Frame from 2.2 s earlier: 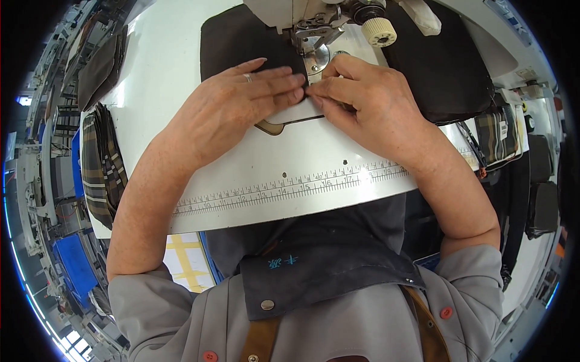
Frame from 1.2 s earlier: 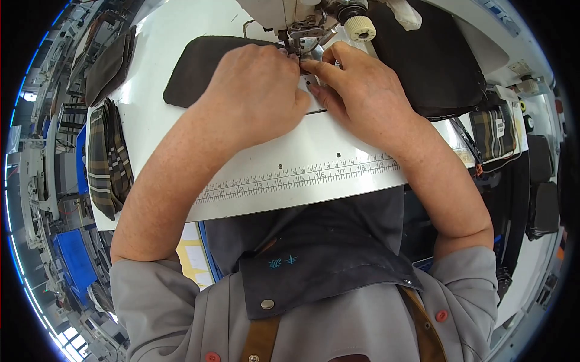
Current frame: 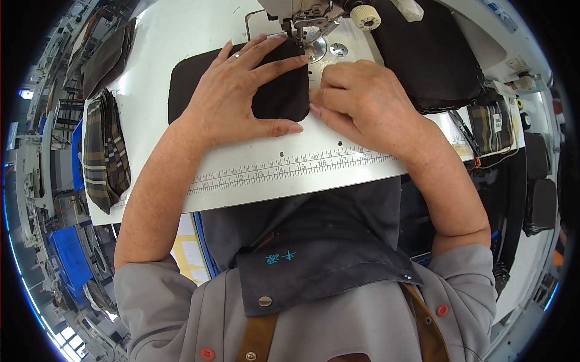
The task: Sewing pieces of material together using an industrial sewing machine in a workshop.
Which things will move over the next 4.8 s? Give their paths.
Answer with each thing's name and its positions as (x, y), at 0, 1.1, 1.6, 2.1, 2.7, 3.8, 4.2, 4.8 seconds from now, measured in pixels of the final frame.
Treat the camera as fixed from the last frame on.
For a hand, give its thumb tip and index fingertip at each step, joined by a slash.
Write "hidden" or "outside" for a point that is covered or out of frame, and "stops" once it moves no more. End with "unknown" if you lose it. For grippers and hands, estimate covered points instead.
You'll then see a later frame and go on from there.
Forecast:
dark brown fabric panel: (239, 86) (243, 90) (243, 88) (241, 84) (235, 57) (252, 103) (265, 113) (263, 109)
left hand: (290, 122)/(300, 57) (288, 124)/(294, 116) (285, 115)/(297, 104) (260, 114)/(298, 105) (251, 70)/(295, 61) (283, 67)/(283, 45) (285, 71)/(281, 46) (277, 63)/(276, 46)
right hand: (318, 112)/(323, 102) (326, 119)/(328, 109) (318, 110)/(317, 102) (318, 111)/(327, 108) (316, 89)/(313, 67) (315, 90)/(314, 69) (317, 97)/(318, 78) (310, 108)/(315, 79)

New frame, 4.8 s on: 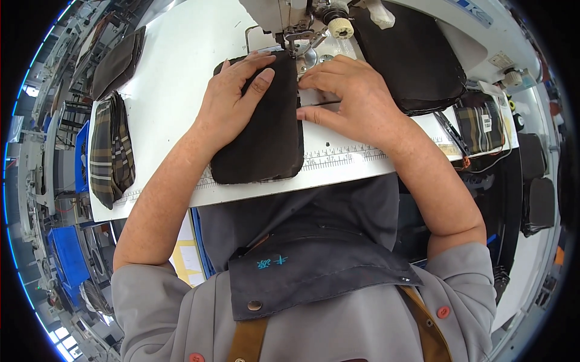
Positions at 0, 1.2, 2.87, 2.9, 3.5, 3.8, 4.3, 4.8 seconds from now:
dark brown fabric panel: (258, 116) (261, 98) (257, 86) (258, 84) (252, 54) (252, 51) (251, 49) (238, 47)
left hand: (271, 74)/(271, 58) (280, 83)/(293, 66) (284, 138)/(299, 119) (285, 136)/(299, 117) (277, 90)/(291, 75) (275, 86)/(289, 76) (269, 83)/(288, 74) (274, 72)/(287, 58)
right hand: (300, 114)/(305, 87) (307, 111)/(313, 97) (320, 153)/(317, 135) (319, 150)/(318, 133) (307, 107)/(310, 90) (308, 107)/(307, 88) (307, 98)/(306, 79) (308, 96)/(305, 71)

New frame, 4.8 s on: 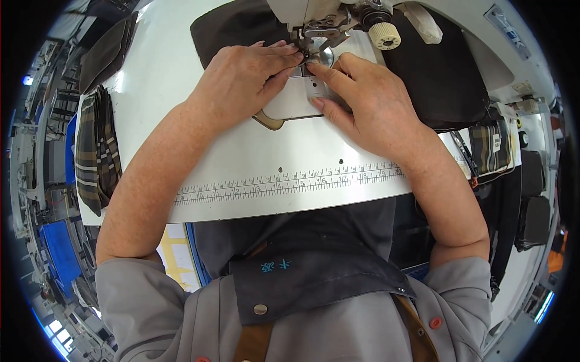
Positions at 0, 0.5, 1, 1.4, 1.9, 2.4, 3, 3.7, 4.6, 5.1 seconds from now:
dark brown fabric panel: (243, 38) (232, 70) (231, 74) (230, 74) (229, 74) (219, 109) (245, 158) (204, 120) (203, 130) (203, 130)
left hand: (283, 69)/(299, 54) (297, 89)/(296, 61) (300, 95)/(300, 58) (303, 95)/(297, 56) (302, 92)/(297, 55) (222, 172)/(258, 153) (284, 186)/(279, 118) (239, 145)/(236, 80) (245, 121)/(236, 89) unknown
right hand: (321, 100)/(320, 72) (321, 100)/(321, 72) (321, 100)/(320, 71) (320, 99)/(320, 72) (321, 98)/(319, 72) (321, 99)/(319, 72) (306, 134)/(289, 96) (304, 127)/(296, 83) (313, 111)/(313, 100) (315, 120)/(302, 99)

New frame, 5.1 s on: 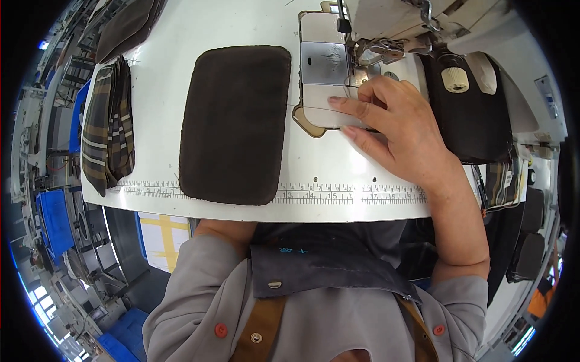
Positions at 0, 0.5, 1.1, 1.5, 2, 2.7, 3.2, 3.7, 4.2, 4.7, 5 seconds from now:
metal bobbin case: hidden hidden hidden hidden hidden (346, 251) (348, 241) (345, 254) (337, 241) (317, 229) (433, 226)
right hand: (351, 132)/(342, 108) (351, 131)/(340, 107) (353, 129)/(336, 102) (358, 143)/(375, 147) (362, 128)/(382, 134) (372, 204)/(368, 197) (349, 251)/(346, 219) unknown

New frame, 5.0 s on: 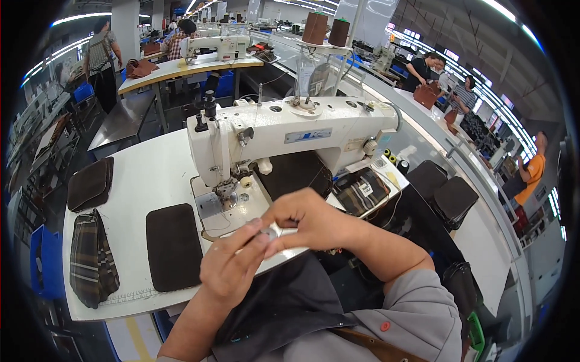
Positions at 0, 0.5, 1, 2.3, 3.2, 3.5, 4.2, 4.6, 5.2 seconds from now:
dark thread strand: hidden (287, 224) (288, 207) (284, 154) (284, 157) (291, 153) (294, 160) stops
left hand: (260, 245)/(257, 235) (264, 246)/(260, 240) (255, 248)/(253, 242) (249, 196)/(252, 191) (259, 210)/(260, 204) (266, 214)/(267, 208) (272, 216)/(273, 210) (272, 216)/(272, 209) (276, 219)/(276, 212)
right hand: (266, 256)/(263, 229) (309, 117)/(302, 119) (298, 87)/(287, 86) (324, 99)/(324, 98) (303, 95)/(307, 91) (313, 91)/(316, 88) (312, 101)/(315, 96) (309, 92)/(312, 90) (315, 99)/(319, 94)

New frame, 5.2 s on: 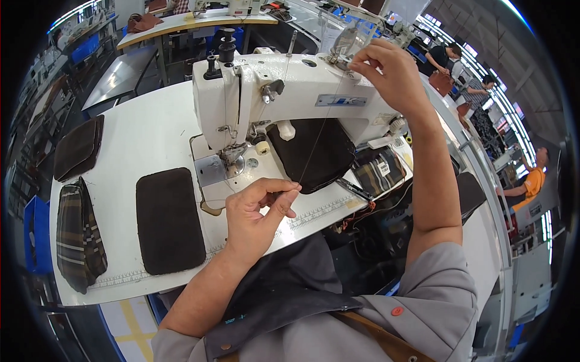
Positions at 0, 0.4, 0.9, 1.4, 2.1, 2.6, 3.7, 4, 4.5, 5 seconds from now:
black thread snips: (354, 189) (354, 189) (354, 189) (354, 189) (354, 189) (354, 189) (394, 140) (364, 75) (357, 70) (390, 98)
dark thread strand: (323, 128) (322, 126) (323, 124) (321, 125) (328, 138) (332, 150) (324, 149) (326, 137) (332, 142) (304, 232)
left hand: (292, 195)/(293, 188) (291, 193)/(292, 186) (291, 194)/(293, 188) (290, 195)/(291, 187) (301, 227)/(304, 217) (308, 239)/(314, 233) (287, 243)/(287, 225) (274, 240)/(274, 217) (292, 240)/(289, 220) (281, 271)/(283, 267)
right hand: (351, 62)/(356, 58) (343, 55)/(347, 52) (343, 54)/(346, 50) (338, 52)/(341, 50) (338, 38)/(326, 36) (346, 37)/(350, 45) (387, 146)/(389, 135) (363, 82)/(365, 73) (356, 71)/(356, 66) (380, 104)/(383, 91)

